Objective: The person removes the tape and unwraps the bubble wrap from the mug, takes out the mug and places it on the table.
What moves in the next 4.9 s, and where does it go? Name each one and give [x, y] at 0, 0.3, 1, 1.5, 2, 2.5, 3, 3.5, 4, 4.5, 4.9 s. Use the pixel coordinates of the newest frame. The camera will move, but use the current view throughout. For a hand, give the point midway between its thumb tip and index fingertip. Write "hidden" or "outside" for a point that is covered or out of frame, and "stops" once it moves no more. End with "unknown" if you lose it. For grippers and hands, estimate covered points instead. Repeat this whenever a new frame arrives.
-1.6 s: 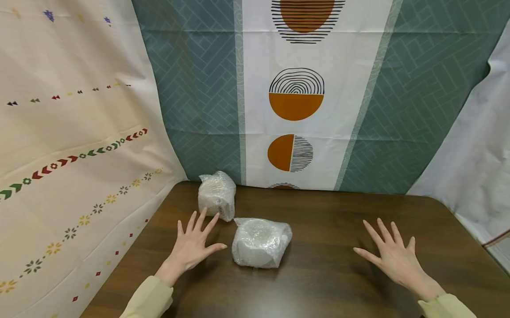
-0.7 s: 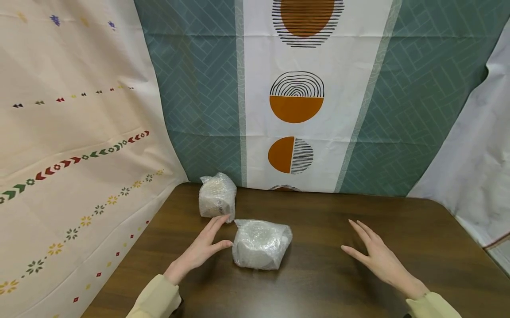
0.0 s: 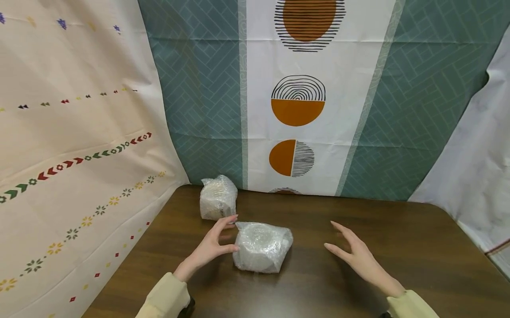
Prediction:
bubble-wrapped white mug: [262, 247] [262, 247] [262, 247] [262, 247] [262, 248] [264, 247] [269, 246] [278, 245] [287, 244] [292, 242] [296, 242]
left hand: [236, 232] [239, 233] [241, 236] [241, 236] [241, 237] [243, 235] [250, 235] [259, 232] [269, 230] [275, 228] [278, 228]
right hand: [328, 233] [316, 233] [296, 237] [288, 235] [279, 239] [280, 241] [285, 242] [294, 241] [303, 241] [309, 241] [312, 241]

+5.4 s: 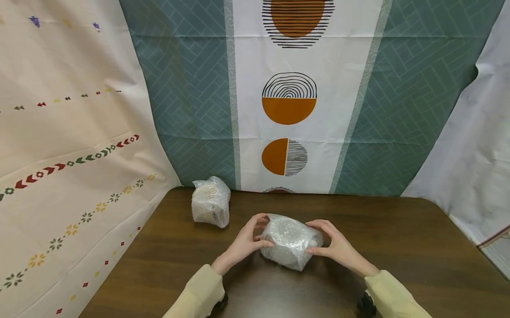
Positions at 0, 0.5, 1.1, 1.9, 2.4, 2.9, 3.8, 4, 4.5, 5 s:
bubble-wrapped white mug: [290, 242] [290, 242] [295, 241] [299, 242] stops
left hand: [268, 229] [270, 233] [276, 232] [280, 234] stops
right hand: [305, 238] [304, 237] [308, 237] [313, 238] [314, 237] [315, 237] [314, 237] [314, 237] [317, 232] [312, 226]

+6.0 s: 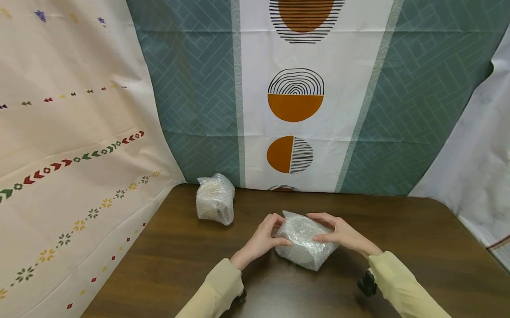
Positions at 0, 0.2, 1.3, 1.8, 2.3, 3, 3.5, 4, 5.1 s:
left hand: [286, 234] [286, 233] [279, 233] [277, 253] [285, 263] [287, 265] stops

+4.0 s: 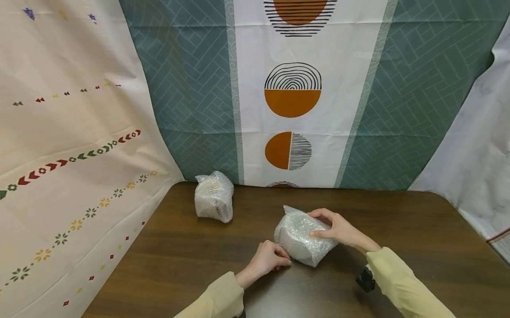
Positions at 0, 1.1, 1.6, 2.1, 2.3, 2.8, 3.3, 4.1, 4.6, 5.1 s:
strip of clear tape: hidden [292, 260] [290, 261] [289, 259] [288, 259] [284, 258] [280, 252] [275, 250] [279, 246] [290, 259]
left hand: [288, 263] [289, 264] [286, 265] [283, 264] [281, 264] [276, 262] [273, 251] [266, 249] [265, 243] [264, 235]

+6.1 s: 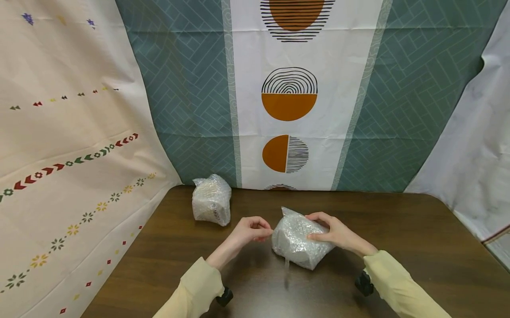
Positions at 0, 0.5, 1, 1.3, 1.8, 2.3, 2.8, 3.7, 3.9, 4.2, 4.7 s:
left hand: [270, 231] [273, 225] [279, 226] [282, 228] stops
right hand: [305, 228] [306, 229] [306, 228] [306, 228] [305, 228] [305, 228] [305, 229] [309, 241] [309, 240] [309, 238] [312, 227]

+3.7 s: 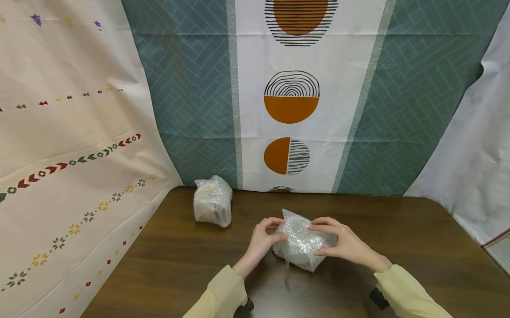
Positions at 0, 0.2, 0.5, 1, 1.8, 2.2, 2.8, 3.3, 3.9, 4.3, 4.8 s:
right hand: [310, 242] [310, 242] [310, 240] [313, 228] [318, 219] [321, 216] [328, 211] [333, 209] [339, 208] stops

